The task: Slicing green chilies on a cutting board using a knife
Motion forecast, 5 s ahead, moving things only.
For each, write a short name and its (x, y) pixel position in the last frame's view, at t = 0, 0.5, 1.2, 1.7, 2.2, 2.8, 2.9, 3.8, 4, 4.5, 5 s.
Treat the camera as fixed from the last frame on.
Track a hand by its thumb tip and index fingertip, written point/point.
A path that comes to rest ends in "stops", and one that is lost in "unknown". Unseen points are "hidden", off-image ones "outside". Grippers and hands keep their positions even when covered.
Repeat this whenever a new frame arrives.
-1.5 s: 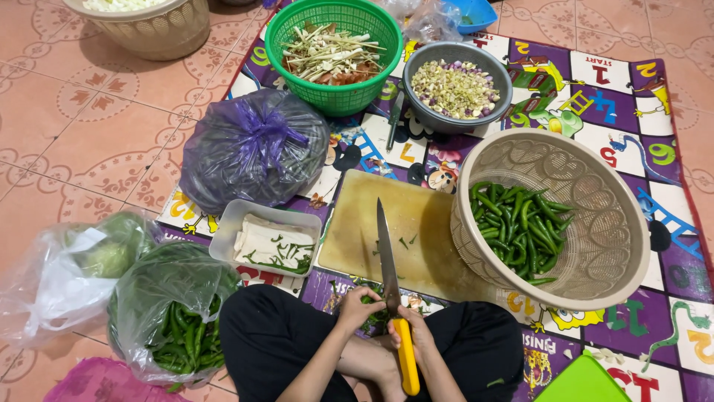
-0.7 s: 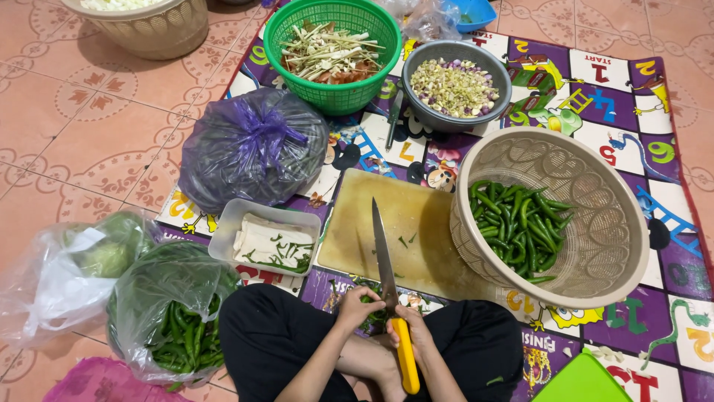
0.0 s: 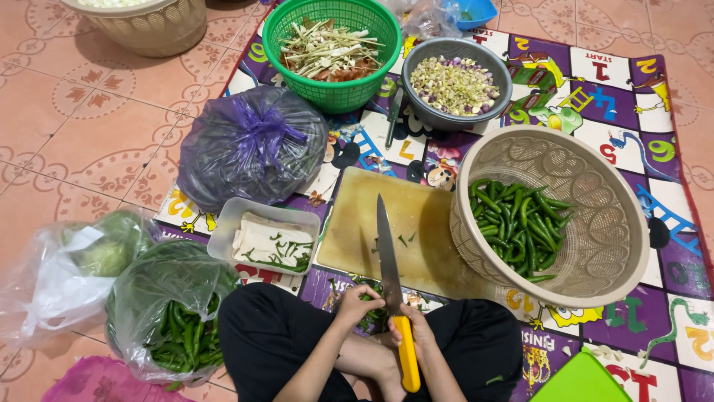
yellow-handled kitchen knife: (393, 294) (392, 292) (392, 294) (392, 317) (397, 272) (392, 279) (395, 288) (400, 280) (399, 277) (395, 279) (393, 283)
left hand: (382, 304)/(378, 301) (383, 302)/(376, 300) (381, 301)/(377, 299) (384, 300)/(379, 291) (385, 292)/(382, 286) (381, 303)/(377, 296) (376, 300)/(371, 294) (195, 327)/(201, 321) (196, 344)/(193, 340) (202, 324)/(178, 305) (176, 321)/(157, 309)
right hand: (403, 304)/(400, 310) (403, 304)/(400, 309) (399, 306)/(396, 310) (391, 338)/(394, 302) (406, 328)/(393, 307) (399, 314)/(392, 297) (404, 313)/(399, 302) (407, 293)/(404, 304) (407, 296)/(393, 292) (404, 297)/(391, 294) (402, 300)/(388, 296)

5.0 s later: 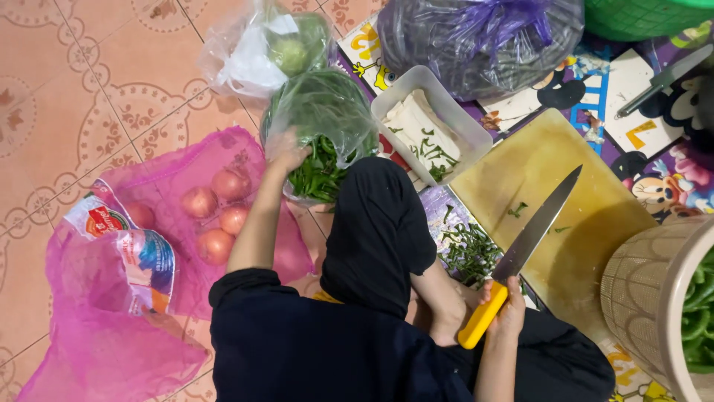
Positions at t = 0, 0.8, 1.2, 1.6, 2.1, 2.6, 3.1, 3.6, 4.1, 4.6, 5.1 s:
yellow-handled kitchen knife: (517, 255) (511, 251) (544, 274) (578, 288) (547, 291) (552, 297) (541, 290) (528, 288) (540, 290) (540, 298) (552, 299)
few long green chilies: hidden (357, 198) (463, 270) (478, 286) (456, 296) (466, 311) (479, 302) (510, 305) (505, 312) (484, 276) (490, 292)
left hand: (308, 149)/(299, 129) (373, 185)/(383, 167) (460, 293)/(479, 274) (476, 293)/(485, 290) (479, 261)/(477, 265) (486, 289)/(483, 291) (486, 299)/(487, 304) (515, 316)/(509, 305) (509, 325)/(513, 309) (495, 266)/(498, 257) (502, 297)/(500, 284)
right hand: (514, 276)/(499, 261) (502, 277)/(491, 266) (523, 341)/(511, 306) (564, 353)/(517, 316) (533, 350)/(489, 309) (533, 349)/(505, 321) (533, 350)/(509, 323) (517, 350)/(514, 312) (518, 331)/(517, 310) (519, 349)/(517, 318) (534, 353)/(520, 316)

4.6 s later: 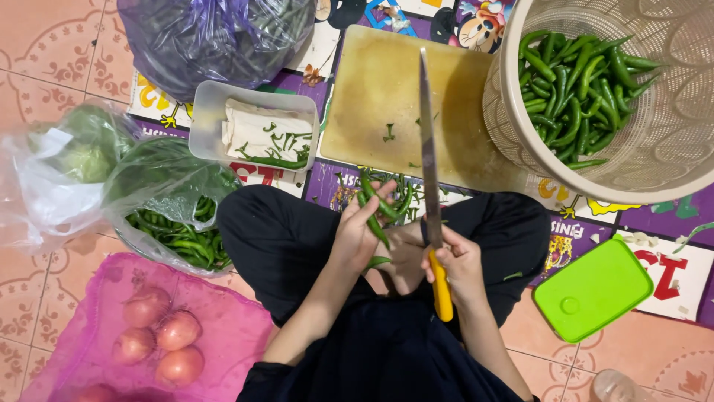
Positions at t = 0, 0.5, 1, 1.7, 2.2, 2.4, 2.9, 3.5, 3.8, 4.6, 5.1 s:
yellow-handled kitchen knife: (431, 192) (437, 186) (461, 184) (428, 181) (441, 166) (450, 181) (440, 179) (415, 188) (413, 180) (427, 188) (417, 175)
few long green chilies: (377, 210) (388, 221) (400, 233) (387, 213) (679, 79) hidden hidden hidden hidden hidden hidden
curved green chili: hidden hidden hidden hidden hidden hidden hidden (365, 193) (374, 208) (395, 242) (578, 152)
left hand: (377, 197)/(378, 184) (399, 218)/(391, 208) (422, 238)/(412, 232) (401, 212)/(389, 199) outside (488, 171)/(485, 156) (382, 232)/(376, 222) (381, 206)/(377, 192) (396, 224)/(387, 210) (421, 232)/(413, 235) (616, 180)/(604, 169)
right hand: (438, 250)/(430, 220) (447, 246)/(430, 217) (475, 243)/(434, 241) (439, 226)/(429, 216) (447, 208)/(428, 211) (457, 208)/(436, 216) (451, 204)/(425, 211) (421, 239)/(412, 218) (421, 242)/(415, 209) (444, 225)/(418, 241) (426, 213)/(412, 220)

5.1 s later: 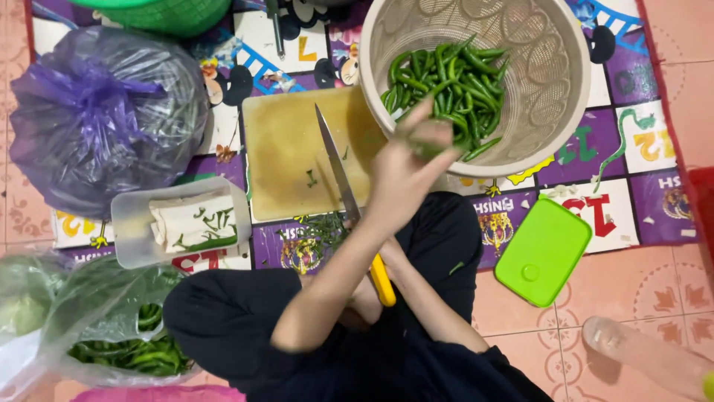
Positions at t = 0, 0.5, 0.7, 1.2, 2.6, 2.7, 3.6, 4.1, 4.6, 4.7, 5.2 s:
yellow-handled kitchen knife: (351, 207) (357, 215) (354, 215) (347, 230) (347, 224) (343, 223) (349, 219) (353, 216) stops
curved green chili: (341, 313) (350, 314) (335, 302) (317, 233) (292, 157) (354, 78) hidden hidden hidden hidden hidden
left hand: (457, 155)/(448, 150) (334, 309)/(333, 303) (337, 304)/(337, 296) (322, 232)/(316, 231) (318, 147)/(284, 149) (393, 69)/(380, 57) (131, 371)/(136, 372) (182, 319)/(122, 333) (126, 330)/(100, 345) (126, 306)/(90, 319) (137, 340)/(68, 335)
right hand: (372, 236)/(363, 246) (371, 230)/(364, 242) (365, 234)/(352, 231) (357, 240)/(357, 233) (356, 227)/(355, 237) (356, 230)/(353, 242) (362, 218)/(356, 248) (371, 218)/(363, 243) (376, 214)/(364, 239) stops

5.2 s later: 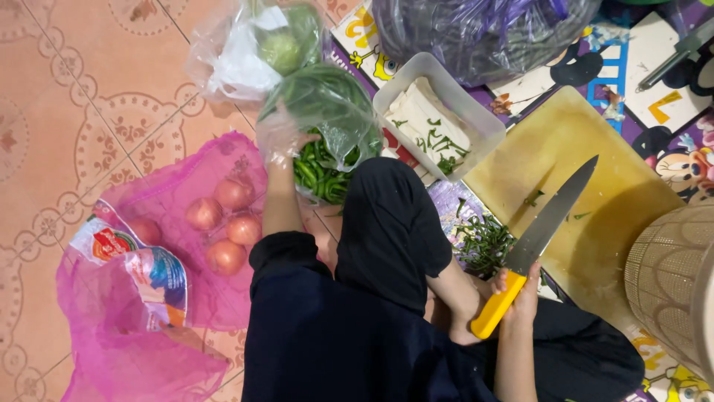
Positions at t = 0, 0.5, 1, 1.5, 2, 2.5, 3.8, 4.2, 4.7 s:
yellow-handled kitchen knife: (532, 243) (525, 241) (522, 240) (531, 235) (550, 248) (528, 251) (484, 241) (495, 237) (521, 248)
handful of green chilies: hidden hidden (301, 161) (374, 225) (485, 265) (479, 268) (433, 248) (441, 232) (422, 215)
left hand: (318, 142)/(288, 89) (333, 123)/(311, 106) (315, 158)/(308, 147) (375, 257)/(368, 226) (475, 290)/(484, 270) (467, 288)/(475, 269) (430, 261)/(438, 251) (441, 240)/(441, 232) (419, 225)/(432, 209)
right hand: (550, 260)/(511, 267) (539, 259)/(507, 262) (534, 258)/(510, 260) (531, 267)/(508, 271) (556, 319)/(526, 279) (535, 328)/(523, 282) (492, 275)/(471, 256) (498, 270)/(478, 262) (533, 284)/(485, 257)

